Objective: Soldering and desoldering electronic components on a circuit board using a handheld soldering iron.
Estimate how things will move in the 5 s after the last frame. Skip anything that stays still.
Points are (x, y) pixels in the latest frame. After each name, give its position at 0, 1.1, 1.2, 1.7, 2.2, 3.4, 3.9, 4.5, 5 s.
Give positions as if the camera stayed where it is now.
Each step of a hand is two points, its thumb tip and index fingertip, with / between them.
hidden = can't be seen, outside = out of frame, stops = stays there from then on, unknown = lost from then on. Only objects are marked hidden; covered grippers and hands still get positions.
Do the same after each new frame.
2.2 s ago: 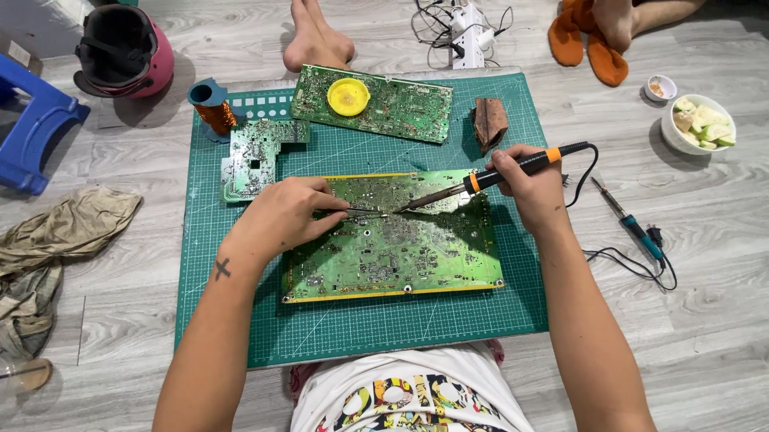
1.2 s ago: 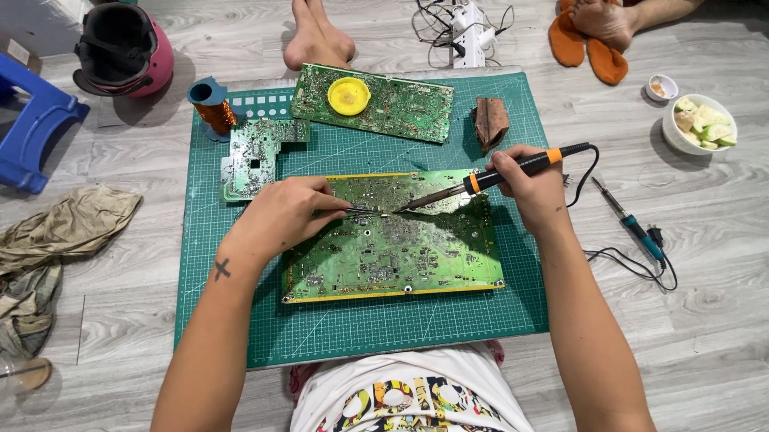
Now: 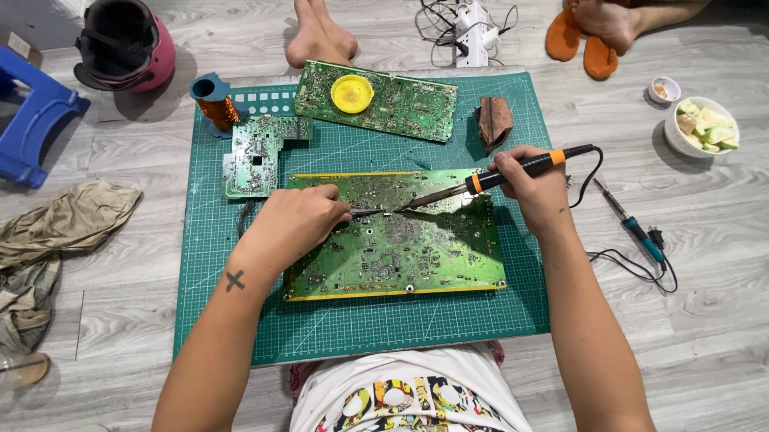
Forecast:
black and orange soldering iron: (490, 179) (491, 178) (490, 178) (488, 178) (487, 178) (485, 180) (471, 184) (464, 186) (461, 186)
left hand: (344, 209)/(337, 213) (345, 198)/(340, 199) (345, 200)/(339, 198) (344, 205)/(341, 201) (345, 206)/(344, 203) (342, 207)/(339, 202) (339, 207)/(337, 202) (338, 208)/(338, 207) (340, 208)/(339, 209)
right hand: (498, 153)/(494, 166) (496, 152)/(494, 166) (497, 152)/(494, 165) (496, 152)/(492, 164) (493, 152)/(491, 165) (495, 154)/(490, 167) (481, 166)/(477, 173) (472, 170)/(468, 178) (469, 162)/(471, 183)

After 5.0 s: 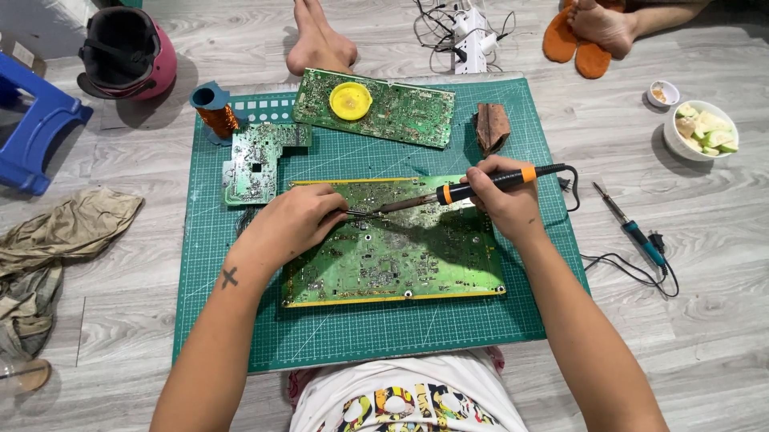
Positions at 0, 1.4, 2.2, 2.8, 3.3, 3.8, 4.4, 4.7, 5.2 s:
black and orange soldering iron: (463, 191) (471, 187) (473, 189) (477, 188) (483, 189) (481, 188) (495, 178) (499, 172) (491, 176)
dark metal tweezers: (351, 214) (355, 213) (357, 212) (365, 202) (382, 203) (380, 198) (372, 195) stops
left hand: (341, 213)/(340, 213) (344, 213)/(343, 209) (346, 208)/(344, 205) (361, 195)/(375, 173) (375, 206)/(389, 183) (370, 204)/(386, 174) (365, 198)/(371, 159) (363, 197)/(373, 160) (359, 195)/(372, 162)
right hand: (470, 167)/(472, 187) (484, 161)/(481, 180) (488, 163)/(486, 183) (496, 160)/(496, 180) (500, 158)/(498, 177) (500, 160)/(498, 177) (516, 149)/(513, 164) (526, 147)/(523, 159) (516, 153)/(511, 167)

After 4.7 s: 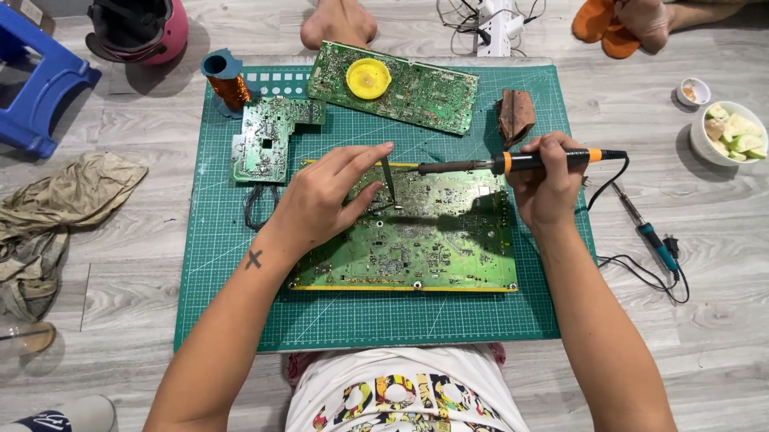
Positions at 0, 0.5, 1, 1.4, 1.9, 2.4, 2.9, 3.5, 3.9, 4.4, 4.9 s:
black and orange soldering iron: (519, 162) (510, 166) (513, 172) (513, 172) (500, 167) (497, 158) (492, 164) (493, 171) (500, 158) (493, 163) (535, 146)
dark metal tweezers: (388, 179) (387, 181) (392, 182) (390, 182) (376, 180) (352, 144) (364, 154) (383, 188) (396, 149) (392, 155) (365, 176)
left hand: (377, 182)/(390, 143) (373, 180)/(390, 145) (375, 183)/(398, 149) (374, 177)/(399, 149) (355, 163)/(368, 157) (316, 140)/(322, 137) (344, 151)/(351, 150) (349, 160)/(367, 126) (370, 177)/(379, 170) (368, 183)/(379, 178) (336, 184)/(342, 188)
right hand: (550, 137)/(545, 150) (539, 142)/(533, 158) (534, 151)/(521, 159) (534, 150)/(519, 159) (524, 145)/(516, 153) (525, 145)/(509, 150) (521, 149)/(502, 150) (530, 146)/(505, 158) (546, 142)/(511, 146) (538, 145)/(502, 148) (583, 125)/(546, 131)

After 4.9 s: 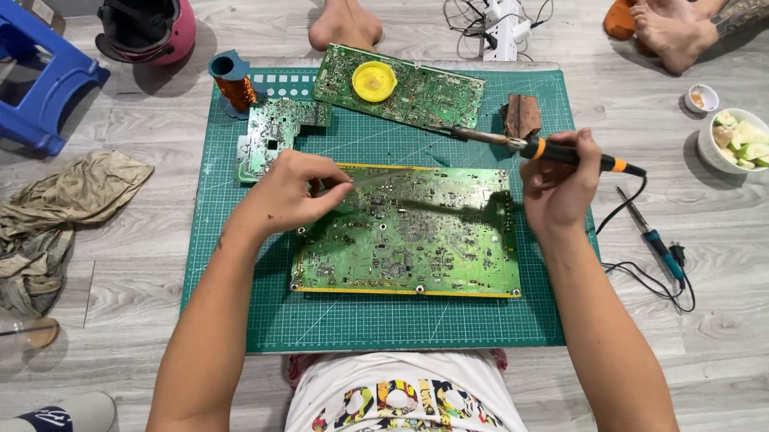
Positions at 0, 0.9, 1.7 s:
black and orange soldering iron: (544, 150) (529, 168) (533, 167)
dark metal tweezers: (373, 178) (365, 195) (367, 191)
right hand: (593, 131)/(556, 136) (563, 133)/(546, 152) (566, 135)/(554, 147)

